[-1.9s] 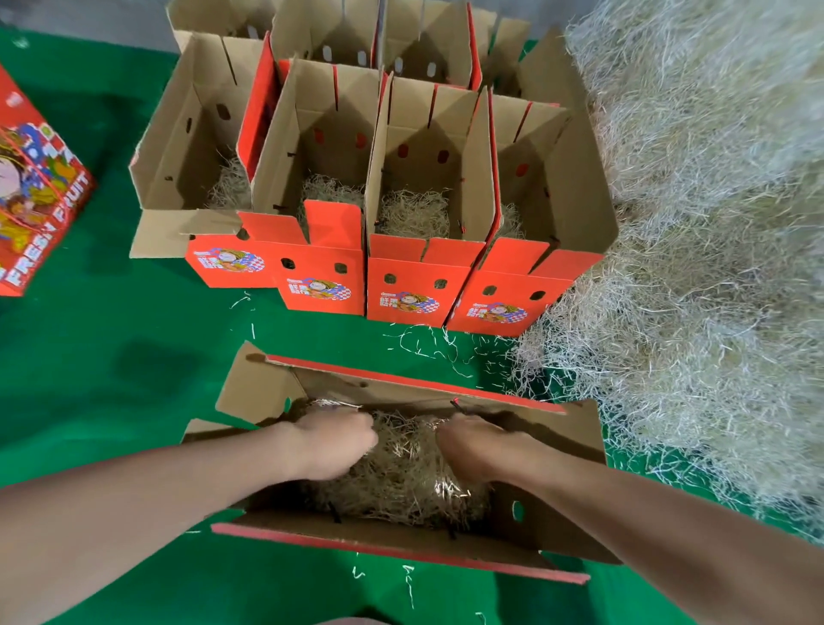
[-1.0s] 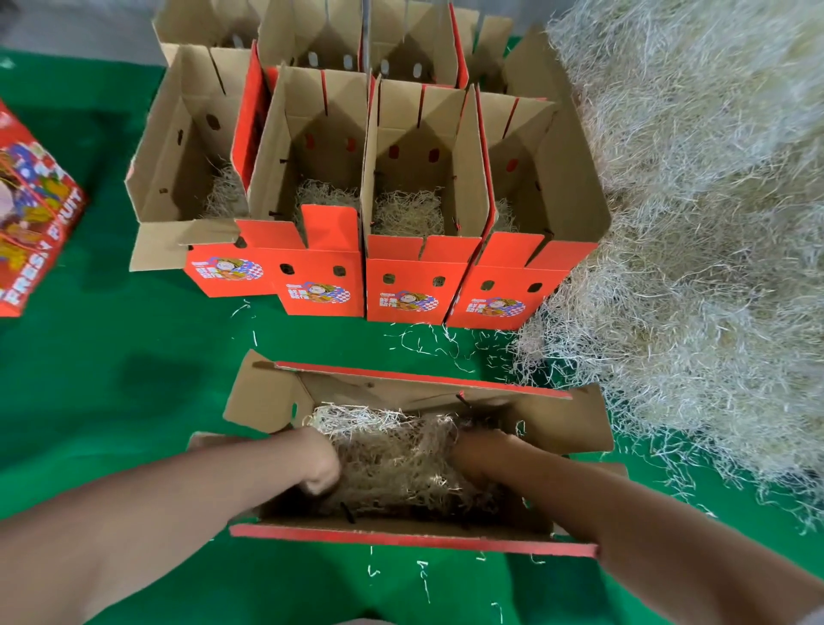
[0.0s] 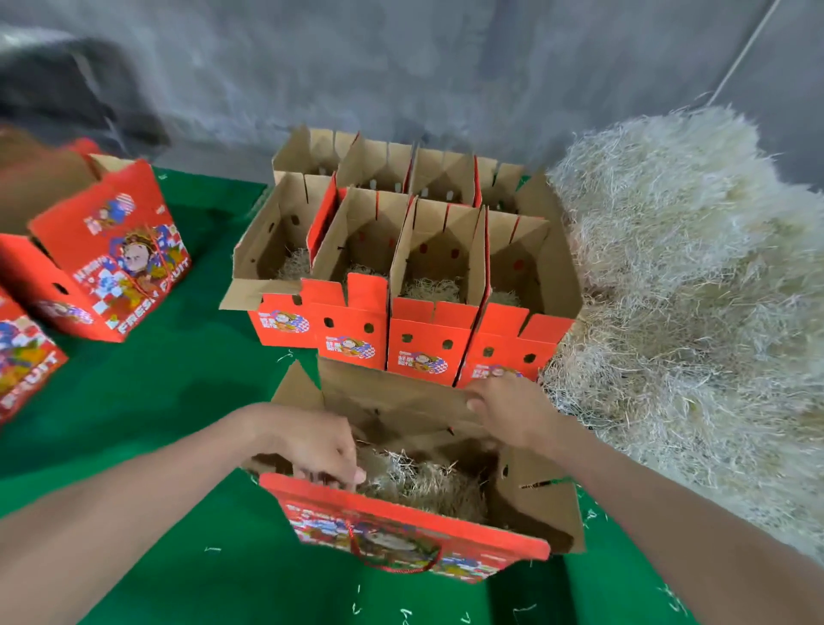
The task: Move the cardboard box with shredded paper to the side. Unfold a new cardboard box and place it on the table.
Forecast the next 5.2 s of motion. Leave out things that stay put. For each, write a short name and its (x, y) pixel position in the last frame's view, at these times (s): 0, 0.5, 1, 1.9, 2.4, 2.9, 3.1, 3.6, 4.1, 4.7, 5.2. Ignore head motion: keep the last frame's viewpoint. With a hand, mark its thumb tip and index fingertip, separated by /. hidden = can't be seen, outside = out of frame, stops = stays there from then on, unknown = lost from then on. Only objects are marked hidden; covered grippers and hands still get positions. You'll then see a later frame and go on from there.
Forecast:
red cardboard fruit box: (409, 477) (372, 418) (328, 397) (161, 184) (185, 196) (218, 191) (249, 188) (214, 173) (245, 177) stops
red cardboard fruit box: (88, 242) (88, 242) (88, 242) (88, 242) (71, 239) (73, 235) (79, 236) (80, 223) (130, 258) (136, 257) (396, 431)
clump of shredded paper: (422, 487) (373, 425) (331, 411) (136, 187) (165, 188) (203, 179) (230, 172) (195, 161) hidden hidden hidden
left hand: (360, 475)/(337, 490) (327, 385)/(266, 335) (301, 425)/(292, 400) (81, 208)/(71, 176) (87, 213)/(80, 200) (102, 218)/(92, 203) (105, 220)/(96, 202) (91, 221)/(92, 219) (39, 171)/(2, 129) (11, 102)/(11, 32) (252, 359)/(268, 325)
right hand: (471, 403)/(473, 400) (416, 398)/(406, 358) (406, 365)/(392, 363) (210, 218)/(237, 219) (174, 234)/(192, 199) (209, 199)/(209, 202) (241, 191)/(240, 192) (182, 197)/(206, 198) (190, 228)/(180, 228) (186, 168)/(191, 184) (390, 325)/(425, 330)

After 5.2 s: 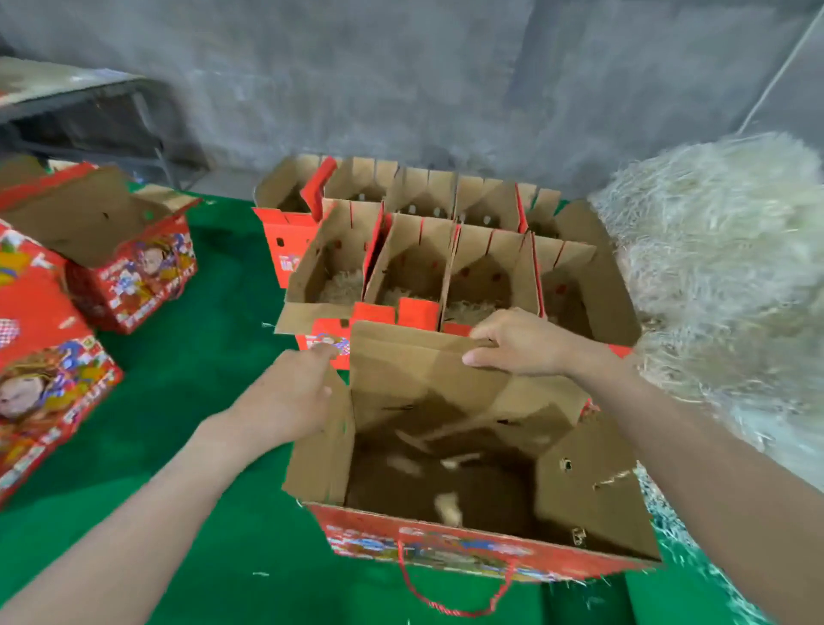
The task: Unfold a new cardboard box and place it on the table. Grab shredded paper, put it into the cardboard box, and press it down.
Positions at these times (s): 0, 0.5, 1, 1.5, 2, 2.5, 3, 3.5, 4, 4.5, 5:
red cardboard fruit box: (463, 464) (529, 480) (511, 494) (716, 450) stops
clump of shredded paper: hidden hidden hidden (688, 408) (723, 392) (718, 359) (747, 356) (821, 307) (746, 303) (807, 285) (812, 283)
left hand: (324, 386)/(336, 352) (452, 438)/(441, 355) (494, 402)/(497, 393) (682, 394)/(680, 360) (765, 410)/(679, 345) (726, 355)/(702, 353) (714, 398)/(661, 361) outside/(772, 265) (704, 323)/(730, 325) outside/(808, 329) (787, 283)/(770, 313)
right hand: (458, 355)/(496, 361) (542, 389)/(543, 379) (542, 406)/(533, 407) (675, 387)/(678, 360) (772, 407)/(785, 411) outside outside outside outside outside outside

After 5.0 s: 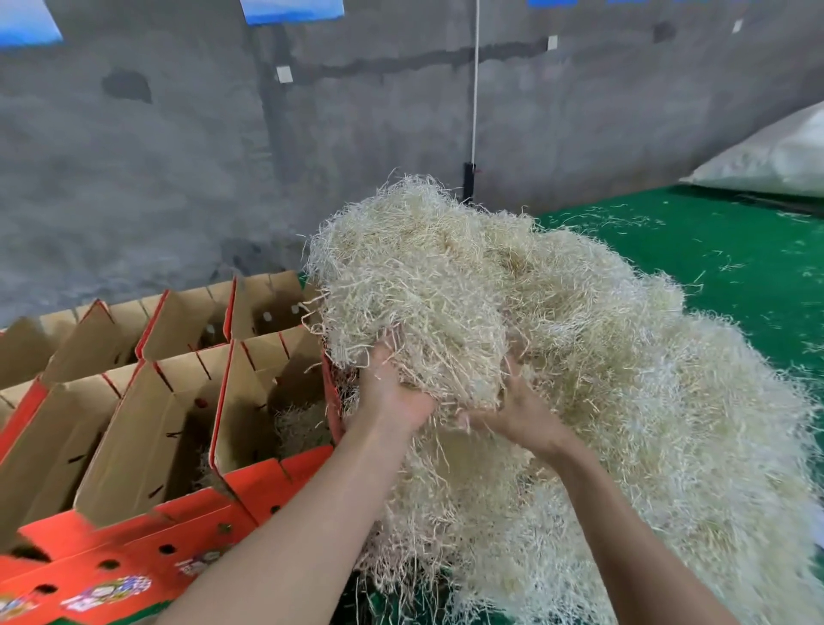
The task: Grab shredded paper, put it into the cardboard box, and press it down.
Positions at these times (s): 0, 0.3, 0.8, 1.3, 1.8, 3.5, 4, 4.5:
clump of shredded paper: (418, 322) (422, 333) (405, 337) (460, 416) (448, 321) (399, 347) (358, 243) (245, 246)
left hand: (395, 333)/(419, 353) (380, 324)/(400, 321) (374, 338)/(398, 330) (442, 430)/(451, 385) (413, 329)/(408, 270) (370, 336)/(383, 290) (349, 300)/(353, 282) (241, 293)/(266, 284)
right hand: (449, 424)/(485, 355) (516, 397)/(527, 356) (444, 417)/(462, 329) (485, 362)/(475, 331) (448, 386)/(457, 340) (444, 348)/(434, 312) (472, 404)/(474, 412) (471, 413)/(462, 392)

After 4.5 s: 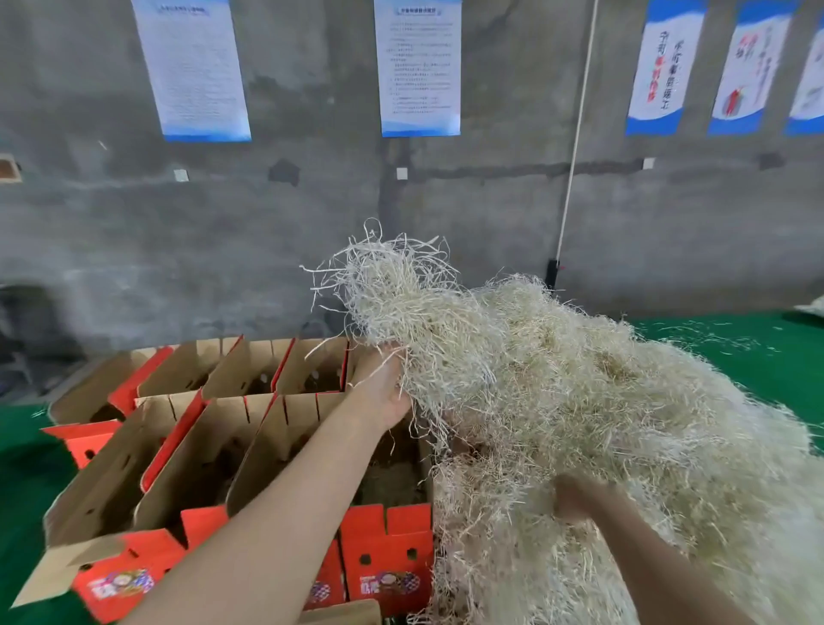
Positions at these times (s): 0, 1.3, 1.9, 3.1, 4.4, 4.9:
clump of shredded paper: (412, 322) (259, 553) outside outside outside outside
left hand: (402, 357)/(418, 353) (275, 523)/(302, 482) outside/(212, 607) outside outside outside
right hand: (565, 509)/(555, 485) (281, 563)/(268, 478) outside/(335, 589) outside outside outside

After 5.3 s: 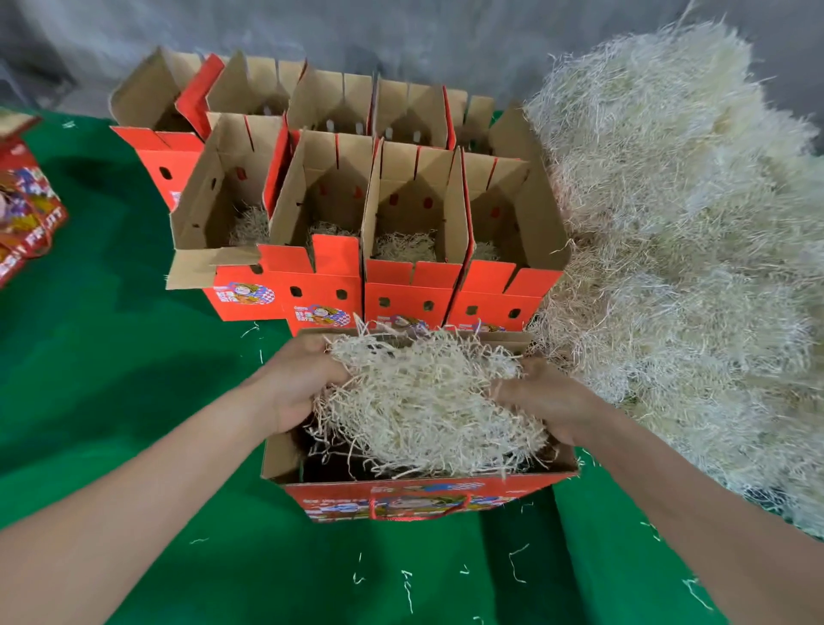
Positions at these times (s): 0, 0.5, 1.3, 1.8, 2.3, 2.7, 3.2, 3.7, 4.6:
clump of shredded paper: (425, 403) (441, 405) (430, 407) (427, 403) (431, 396) (419, 393) (428, 400) (423, 405) (413, 443)
left hand: (349, 388)/(364, 354) (391, 471)/(386, 403) (430, 398)/(390, 377) (403, 389)/(391, 377) (473, 405)/(422, 367) (397, 375)/(379, 360) (406, 427)/(360, 375) (407, 448)/(397, 410) (353, 417)/(352, 435)
right hand: (474, 389)/(507, 356) (487, 364)/(487, 351) (470, 426)/(460, 388) (479, 383)/(486, 354) (452, 399)/(445, 395) (473, 402)/(479, 364) (485, 418)/(503, 380) (446, 419)/(446, 360) (472, 416)/(469, 416)

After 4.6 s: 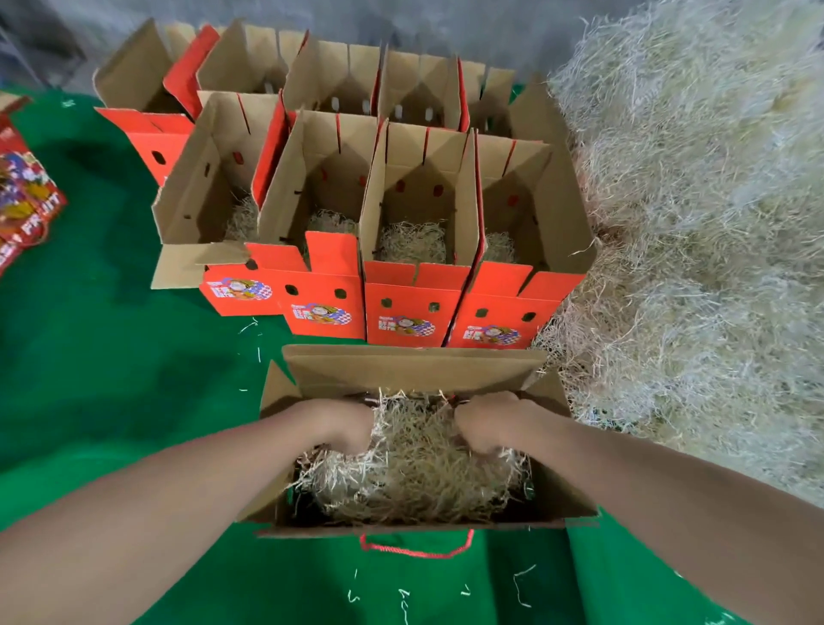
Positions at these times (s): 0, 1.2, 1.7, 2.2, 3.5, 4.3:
red cardboard fruit box: (418, 445) (418, 445) (418, 445) (418, 445) (418, 445) (396, 429)
clump of shredded paper: (412, 461) (406, 475) (400, 474) (400, 468) (393, 480) (380, 464)
left hand: (348, 432)/(347, 451) (340, 501)/(359, 486) (358, 474)/(356, 472) (330, 499)/(340, 493) (312, 513)/(310, 506) (341, 451)/(354, 424)
right hand: (478, 434)/(475, 431) (457, 485)/(451, 479) (456, 460)/(435, 460) (460, 487)/(463, 482) (479, 506)/(470, 493) (443, 443)/(426, 430)

